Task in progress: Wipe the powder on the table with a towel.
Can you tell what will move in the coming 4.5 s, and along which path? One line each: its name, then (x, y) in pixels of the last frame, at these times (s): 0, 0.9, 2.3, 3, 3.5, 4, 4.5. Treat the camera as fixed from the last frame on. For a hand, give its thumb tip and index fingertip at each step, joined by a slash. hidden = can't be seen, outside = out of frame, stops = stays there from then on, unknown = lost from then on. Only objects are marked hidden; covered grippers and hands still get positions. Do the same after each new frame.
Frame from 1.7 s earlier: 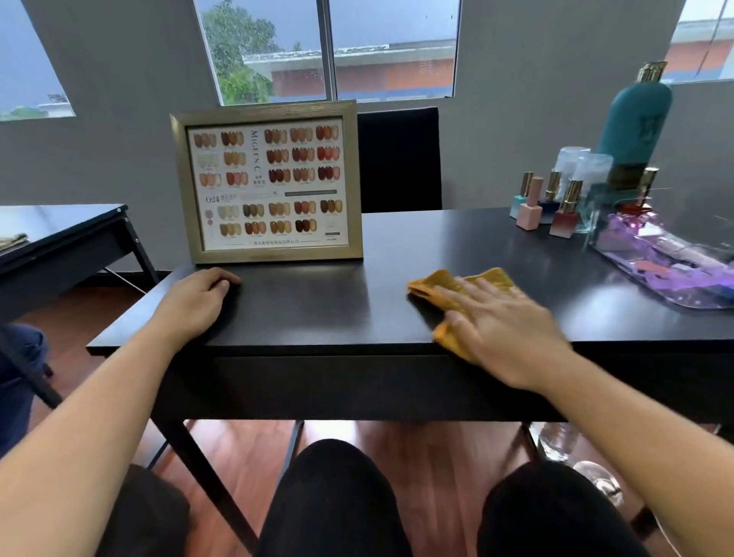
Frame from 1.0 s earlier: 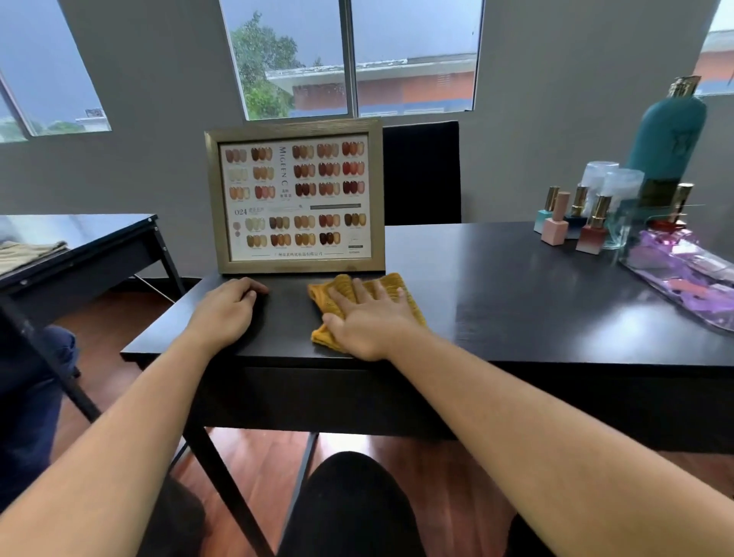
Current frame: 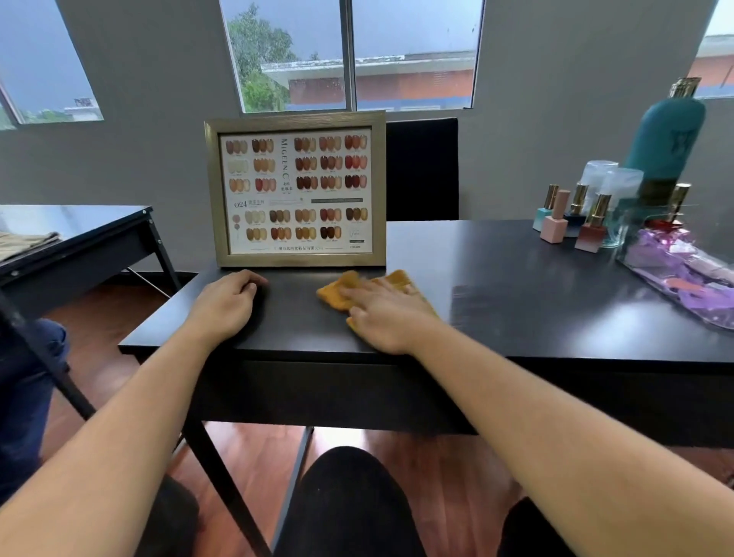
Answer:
yellow towel: (367, 296) (387, 294) (400, 308) (263, 305) (373, 319) (284, 297) (331, 307)
left hand: (248, 280)/(266, 280) (260, 288)/(268, 283) (447, 296)/(408, 270) (298, 291)/(283, 273) (391, 312)/(397, 285) (314, 285)/(295, 267) (357, 302)/(361, 277)
right hand: (350, 307)/(340, 283) (374, 305)/(363, 282) (475, 279)/(466, 258) (473, 286)/(462, 271) (478, 293)/(461, 277) stops

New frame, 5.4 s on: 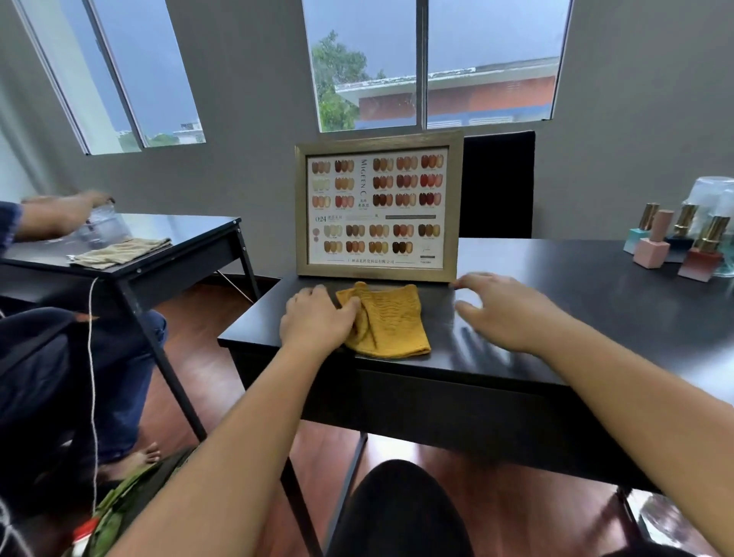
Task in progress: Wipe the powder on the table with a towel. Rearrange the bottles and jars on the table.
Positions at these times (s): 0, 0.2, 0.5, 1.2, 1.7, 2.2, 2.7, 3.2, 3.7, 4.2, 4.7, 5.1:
yellow towel: (384, 320) (382, 321) (365, 316) (341, 320) (345, 314) (303, 308) (311, 307) (312, 310) (291, 303) hidden hidden hidden
clear pump bottle: (706, 195) (706, 195) (706, 195) (706, 195) (706, 195) (706, 195) (706, 195) (706, 195) (706, 195) (706, 195) (718, 190) (729, 184)
left hand: (356, 295)/(328, 293) (373, 304)/(344, 307) (348, 301)/(331, 313) (298, 302)/(277, 283) (348, 305)/(335, 283) (303, 292)/(297, 279) (313, 301)/(304, 279) (311, 283)/(306, 264) (577, 194)/(563, 163) (730, 172)/(702, 144) outside (716, 195)/(723, 179)
right hand: (457, 297)/(447, 277) (391, 308)/(383, 281) (383, 312)/(379, 292) (375, 313)/(377, 288) (355, 319)/(367, 290) (314, 307)/(329, 281) (305, 315)/(335, 284) (331, 295)/(347, 270) (647, 180)/(654, 159) outside outside outside

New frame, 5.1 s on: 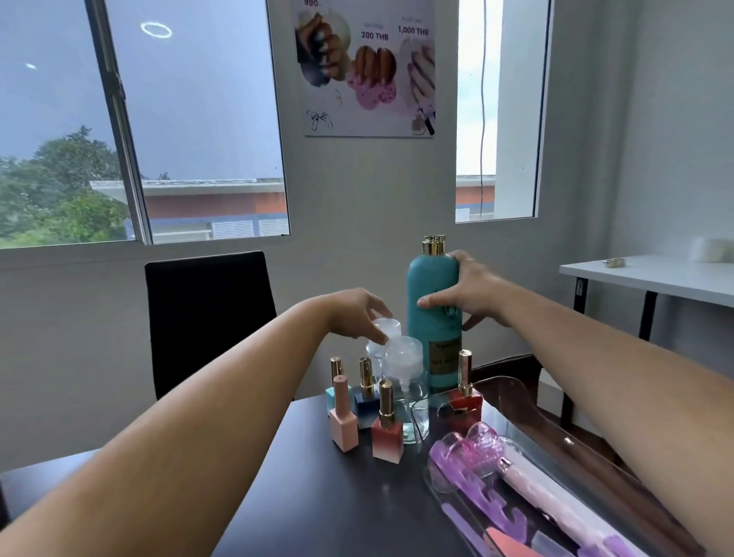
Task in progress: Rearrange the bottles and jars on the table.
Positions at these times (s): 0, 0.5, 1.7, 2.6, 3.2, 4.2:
clear pump bottle with label: (405, 385) (405, 385) (404, 389) (390, 380) (372, 375) (359, 363)
clear pump bottle: (385, 339) (397, 329) (386, 362) stops
mint nail polish bottle: (333, 395) (333, 395) (322, 421) (314, 426) stops
navy nail polish bottle: (366, 404) (366, 404) (366, 404) (357, 421) stops
bright red nail polish bottle: (464, 401) (464, 401) (464, 401) (464, 401) (465, 403) (461, 384)
left hand: (386, 341)/(391, 319) (402, 334)/(398, 314) (325, 384)/(326, 385) (369, 375)/(355, 353) (388, 361)/(380, 332) (368, 342)/(358, 321)
right hand: (420, 304)/(437, 265) (419, 298)/(437, 260) (394, 367)/(381, 336) (384, 358)/(372, 320) (463, 373)/(455, 365) (457, 345)/(448, 337)

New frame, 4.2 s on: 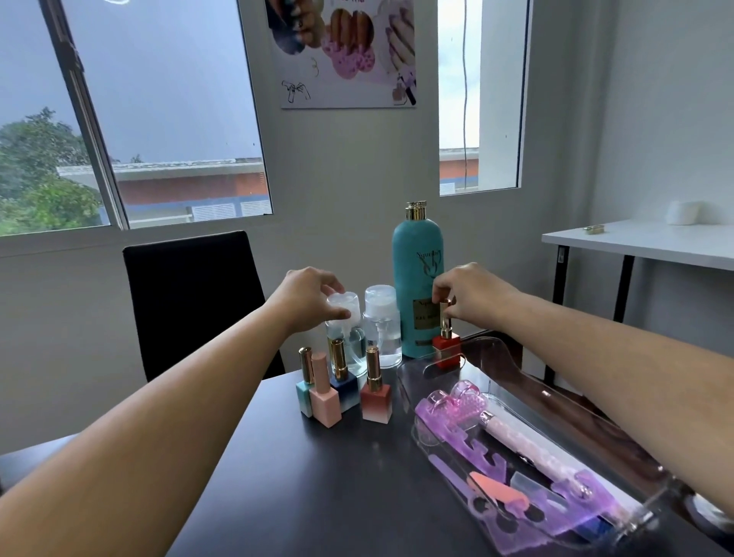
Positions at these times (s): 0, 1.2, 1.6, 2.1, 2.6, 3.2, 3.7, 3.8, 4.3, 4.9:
mint nail polish bottle: (305, 394) (305, 394) (305, 394) (305, 394) (305, 394) (305, 394) (305, 394) (305, 394) (305, 395) (320, 392)
pale pink nail polish bottle: (325, 402) (325, 402) (325, 402) (325, 402) (325, 402) (325, 402) (325, 402) (325, 402) (320, 405) (356, 384)
navy nail polish bottle: (344, 387) (344, 387) (343, 387) (388, 370) (397, 358) stops
red-pink gradient nail polish bottle: (375, 400) (375, 400) (376, 400) (428, 358) (418, 354) stops
left hand: (354, 312)/(344, 292) (342, 318)/(333, 306) (340, 349)/(341, 341) (387, 325)/(386, 325) (395, 315)/(401, 314) (399, 316)/(402, 313) (360, 289)/(357, 279) (326, 294)/(324, 290) (308, 361)/(315, 349) (317, 354)/(317, 353)
right hand: (441, 311)/(433, 304) (388, 308)/(393, 297) (361, 365)/(363, 353) (417, 329)/(414, 320) (413, 323)/(405, 314) (419, 320)/(409, 313) (408, 295)/(401, 287) (390, 304)/(384, 294) (307, 367)/(318, 356) (353, 347)/(354, 338)

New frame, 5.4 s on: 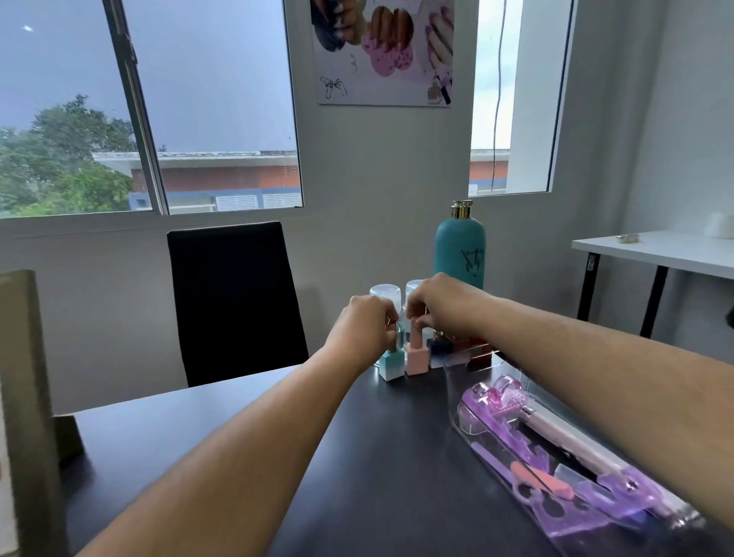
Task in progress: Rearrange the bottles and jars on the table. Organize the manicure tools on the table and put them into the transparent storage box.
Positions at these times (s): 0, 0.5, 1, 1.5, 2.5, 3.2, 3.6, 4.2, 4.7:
transparent storage box: (556, 450) (556, 450) (556, 450) (556, 450) (422, 522) (440, 536) stops
pink nail brush: (493, 397) (493, 397) (493, 397) (493, 397) (493, 397) (374, 446) (341, 475) (354, 527) (354, 527)
purple toe separator: (502, 431) (502, 431) (502, 431) (502, 431) (502, 431) (502, 431) (502, 431) (398, 505) (416, 499)
left hand: (387, 328)/(395, 323) (393, 326)/(403, 317) (394, 329)/(401, 318) (459, 373)/(437, 345) (325, 442)/(334, 416) (318, 451)/(338, 418) stops
right hand: (416, 319)/(409, 315) (417, 315)/(410, 310) (415, 312)/(409, 304) (495, 330)/(497, 307) (462, 453)/(464, 446) (372, 450)/(383, 427) (333, 521)/(379, 500) (369, 555)/(414, 536) (387, 526)/(425, 501)

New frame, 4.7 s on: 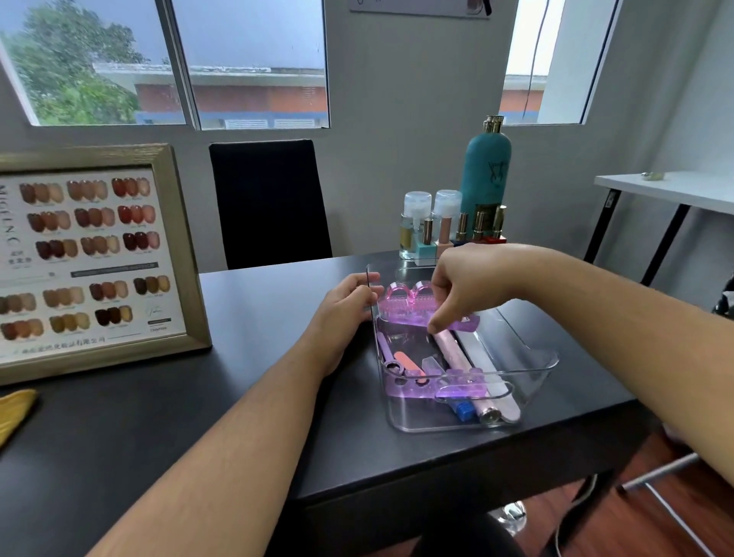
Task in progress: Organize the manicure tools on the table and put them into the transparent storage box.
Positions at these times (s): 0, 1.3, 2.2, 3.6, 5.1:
purple toe separator: (442, 318) (444, 349) (444, 349) (444, 349) hidden
small salmon-pink nail file: (411, 366) (411, 366) (413, 371) (417, 399) (414, 394)
lilac ring-ended tool: (388, 355) (388, 355) (388, 355) (388, 355) (424, 410)
right hand: (423, 328)/(448, 317) (409, 322)/(435, 306) (393, 364)/(415, 359) (421, 377)/(453, 361) (407, 409)/(433, 380)

